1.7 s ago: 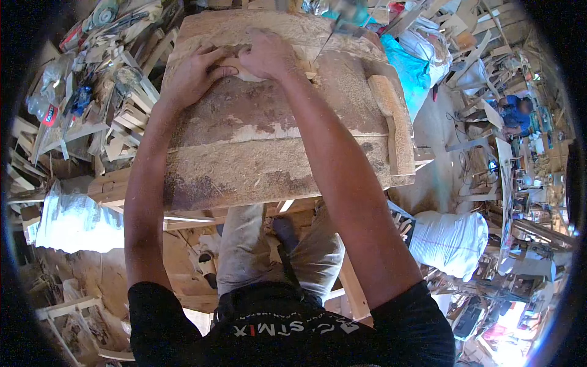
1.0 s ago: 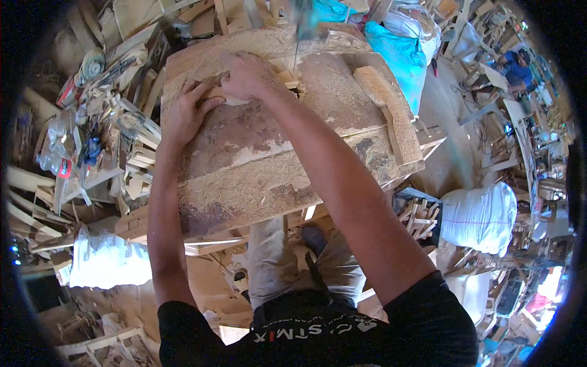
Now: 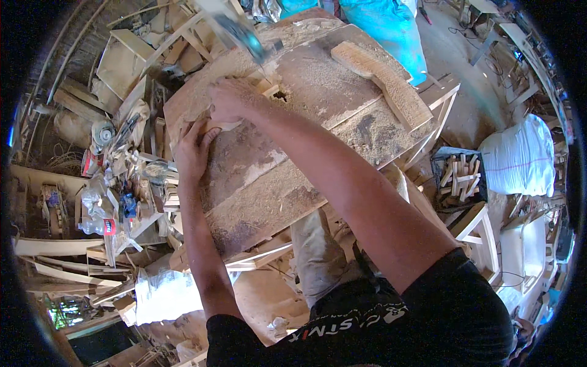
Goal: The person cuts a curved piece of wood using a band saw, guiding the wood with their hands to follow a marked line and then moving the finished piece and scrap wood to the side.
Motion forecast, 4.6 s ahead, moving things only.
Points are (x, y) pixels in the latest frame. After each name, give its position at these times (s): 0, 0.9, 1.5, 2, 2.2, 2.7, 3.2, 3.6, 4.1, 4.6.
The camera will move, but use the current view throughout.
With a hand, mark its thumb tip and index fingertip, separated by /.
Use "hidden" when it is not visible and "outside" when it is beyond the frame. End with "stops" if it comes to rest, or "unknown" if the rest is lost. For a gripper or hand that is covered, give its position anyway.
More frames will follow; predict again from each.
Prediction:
slim curved wooden piece: (231, 115) (213, 109) (268, 187) (263, 155) (258, 143) (252, 128) (245, 120) (245, 116) stops
left hand: (216, 130)/(205, 119) (207, 140)/(197, 132) (235, 202)/(214, 179) (238, 188)/(225, 174) (238, 177)/(222, 166) (231, 160)/(218, 151) (228, 148)/(216, 139) (226, 145)/(212, 134) stops
right hand: (215, 112)/(216, 94) (209, 126)/(200, 108) (380, 167)/(383, 144) (331, 180)/(323, 165) (272, 181)/(258, 165) (226, 127)/(230, 115) (220, 116)/(220, 96) (221, 113)/(219, 91) (220, 113)/(218, 89) (220, 111)/(220, 84)

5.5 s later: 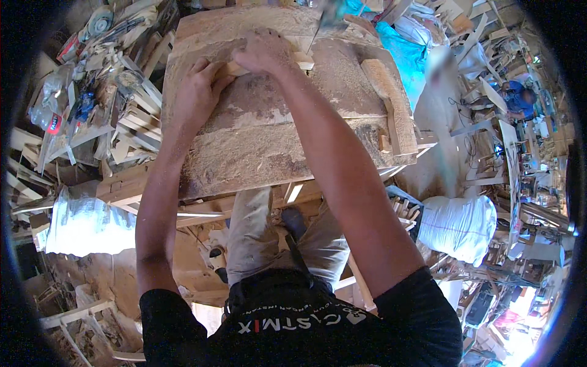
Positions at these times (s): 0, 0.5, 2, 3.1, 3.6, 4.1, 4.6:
slim curved wooden piece: (260, 63) (260, 61) (254, 59) (252, 53) (247, 55) (230, 51) (212, 118)
left hand: (227, 77)/(222, 59) (229, 75)/(224, 58) (224, 73)/(221, 59) (223, 75)/(223, 61) (223, 77)/(216, 65) (202, 80)/(196, 75) (191, 162)/(219, 149)
right hand: (237, 51)/(246, 28) (238, 51)/(248, 27) (234, 48)/(244, 28) (232, 51)/(240, 35) (230, 54)/(235, 40) (320, 128)/(334, 106) (326, 88)/(333, 72)

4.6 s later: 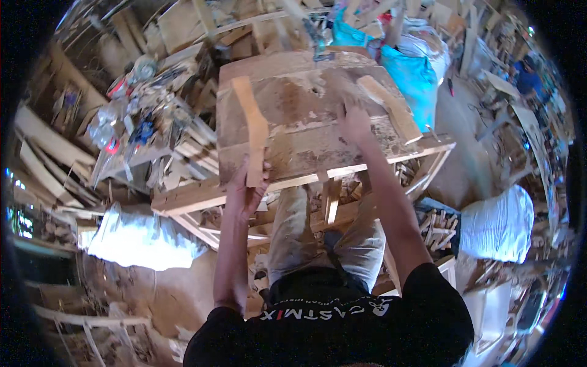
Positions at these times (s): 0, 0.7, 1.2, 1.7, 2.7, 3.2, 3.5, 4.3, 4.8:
slim curved wooden piece: (256, 128) (344, 158) (414, 256) (439, 242) hidden hidden hidden hidden hidden
wide curved wooden blank: (393, 106) (393, 106) (393, 106) (393, 106) (404, 109) (344, 143) (321, 126) (316, 133) (318, 126)
left hand: (242, 158)/(262, 152) (332, 197)/(328, 180) (222, 149)/(206, 139) (216, 149)/(209, 146) (233, 154)/(215, 145) (334, 160)/(319, 142) (293, 91)/(289, 88) (308, 81)/(296, 66) (305, 78)/(295, 68)
right hand: (339, 106)/(342, 93) (342, 196)/(345, 177) (403, 258)/(401, 264) (427, 239)/(434, 244) (430, 134)/(419, 128) (368, 169)/(353, 161) (375, 178)/(380, 161) (311, 173)/(328, 135) (319, 156)/(324, 124)

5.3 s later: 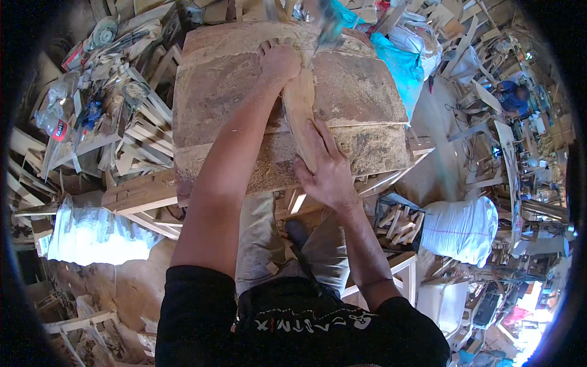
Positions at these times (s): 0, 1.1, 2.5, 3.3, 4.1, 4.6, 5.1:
wide curved wooden blank: (300, 115) (297, 110) (314, 112) (315, 110) (315, 106) (312, 104) (311, 104)
right hand: (301, 161)/(313, 121) (298, 161)/(307, 117) (327, 154)/(329, 116) (331, 151)/(330, 116) (333, 148)/(334, 111) (327, 145)/(326, 107) (329, 143)/(328, 105)

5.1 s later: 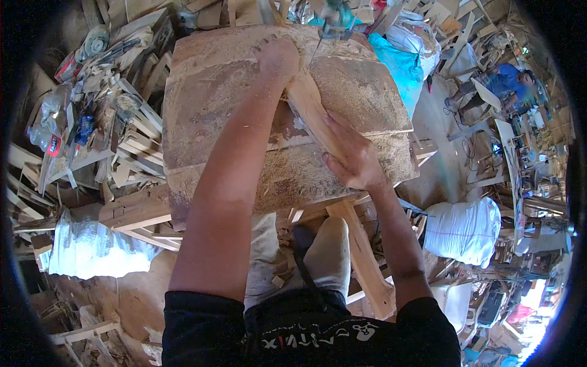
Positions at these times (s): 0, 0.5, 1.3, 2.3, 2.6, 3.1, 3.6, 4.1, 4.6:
wide curved wooden blank: (311, 110) (311, 107) (311, 107) (316, 104) (309, 101) (308, 100) (305, 95) (306, 95) (310, 92)
left hand: (286, 56)/(282, 48) (288, 53)/(283, 44) (289, 50)/(282, 43) (295, 51)/(290, 45) (286, 47)/(278, 44) (287, 46)/(283, 41) (285, 43)/(280, 38) (287, 42)/(283, 38) (293, 42)/(287, 35)
right hand: (331, 157)/(330, 116) (331, 156)/(330, 115) (329, 153)/(328, 112) (332, 150)/(334, 111) (327, 147)/(327, 108) (327, 145)/(327, 106) (324, 142)/(324, 103) (324, 141)/(326, 102) (327, 139)/(329, 101)

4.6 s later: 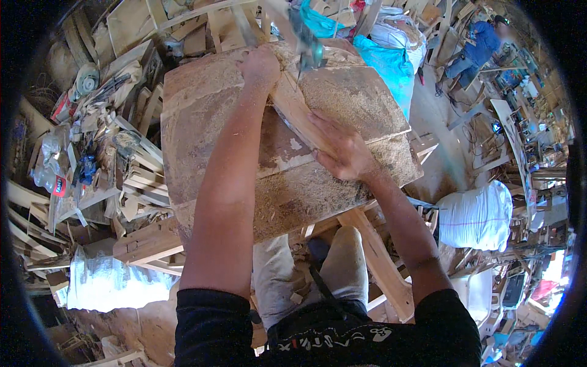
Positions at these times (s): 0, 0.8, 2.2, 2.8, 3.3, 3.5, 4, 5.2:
wide curved wooden blank: (294, 108) (287, 107) (285, 100) (282, 100) (284, 102) (288, 109) (291, 114) (290, 109)
left hand: (269, 60)/(262, 53) (259, 60)/(256, 55) (261, 53)/(258, 51) (257, 55)/(256, 49) (264, 52)/(260, 51) (281, 63)/(267, 58) (286, 65)/(276, 64) (287, 61)/(276, 61)
right hand: (318, 155)/(314, 116) (309, 151)/(304, 112) (306, 144)/(304, 107) (305, 143)/(298, 104) (301, 141)/(299, 104) (300, 140)/(298, 108) (317, 110)/(313, 97) (313, 106)/(311, 95)

